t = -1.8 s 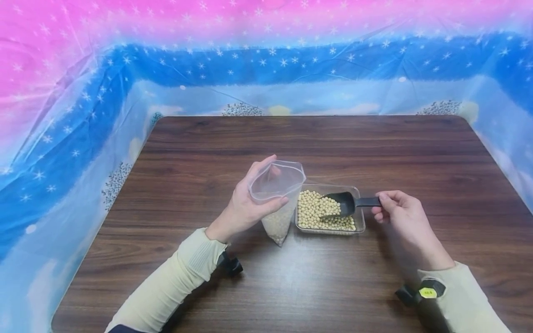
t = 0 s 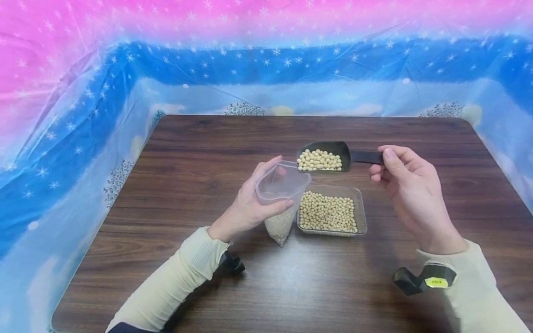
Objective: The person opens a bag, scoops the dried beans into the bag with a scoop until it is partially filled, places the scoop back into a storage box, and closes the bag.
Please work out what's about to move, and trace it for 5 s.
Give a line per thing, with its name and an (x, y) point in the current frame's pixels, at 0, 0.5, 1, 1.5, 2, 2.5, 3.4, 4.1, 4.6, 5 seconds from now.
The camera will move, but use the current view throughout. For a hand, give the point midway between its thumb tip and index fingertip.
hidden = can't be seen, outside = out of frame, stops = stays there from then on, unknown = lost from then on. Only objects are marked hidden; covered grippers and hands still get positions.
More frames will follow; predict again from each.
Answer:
black plastic scoop: (333, 156) (322, 158) (322, 159) (322, 165) (365, 177) (361, 207) (354, 212) (347, 213) (343, 208) (352, 200)
right hand: (370, 154) (362, 152) (362, 151) (361, 154) (398, 158) (364, 185) (370, 195) (370, 203) (367, 204) (376, 197)

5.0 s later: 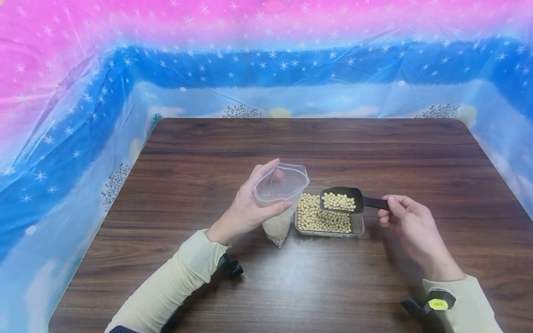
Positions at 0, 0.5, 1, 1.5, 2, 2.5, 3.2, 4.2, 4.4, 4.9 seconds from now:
black plastic scoop: (349, 201) (360, 187) (364, 162) (331, 159) (318, 164) (319, 169) (357, 199) (348, 200) (344, 202) (336, 207)
right hand: (373, 198) (392, 179) (401, 156) (372, 152) (359, 155) (359, 160) (365, 181) (362, 181) (363, 185) (356, 195)

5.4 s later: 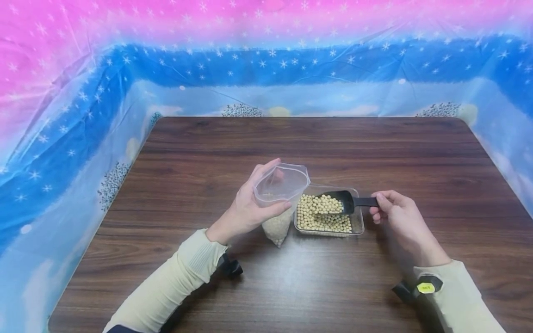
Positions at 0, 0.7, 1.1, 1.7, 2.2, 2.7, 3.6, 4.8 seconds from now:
black plastic scoop: (341, 203) (359, 180) (345, 161) (322, 160) (321, 160) (326, 164) (350, 214) (336, 214)
right hand: (363, 195) (384, 173) (379, 153) (360, 149) (363, 147) (367, 148) (353, 193) (355, 203)

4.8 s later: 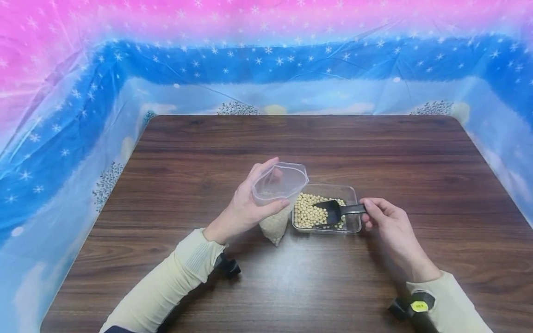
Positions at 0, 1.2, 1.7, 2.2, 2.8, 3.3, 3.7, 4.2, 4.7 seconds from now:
black plastic scoop: (333, 212) (357, 173) (325, 161) (316, 161) (312, 168) (359, 177) (350, 198) (345, 196) (331, 199)
right hand: (352, 201) (385, 168) (364, 151) (356, 150) (349, 159) (370, 164) (350, 183) (354, 176) (355, 185)

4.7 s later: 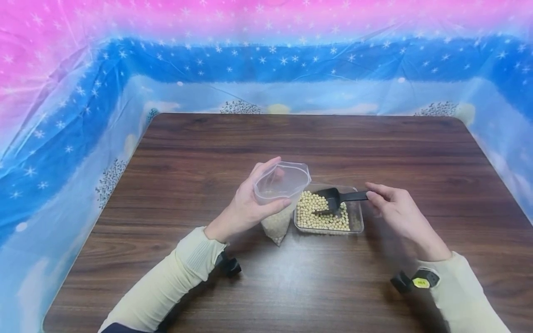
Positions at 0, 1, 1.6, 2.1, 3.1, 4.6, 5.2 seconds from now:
black plastic scoop: (333, 200) (337, 199) (352, 185) (346, 158) (313, 162) (354, 208) (348, 213)
right hand: (358, 186) (360, 192) (374, 179) (382, 156) (359, 149) (362, 190) (365, 197)

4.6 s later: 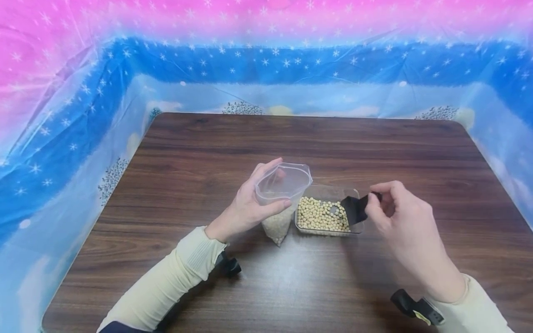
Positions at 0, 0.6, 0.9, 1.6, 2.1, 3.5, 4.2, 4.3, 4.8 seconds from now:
black plastic scoop: (356, 209) (349, 214) (334, 213) (332, 210) (348, 199) (320, 163) (320, 170) (327, 167) (360, 198)
right hand: (364, 192) (367, 198) (358, 203) (360, 205) (376, 194) (369, 156) (369, 157) (378, 155) (372, 183)

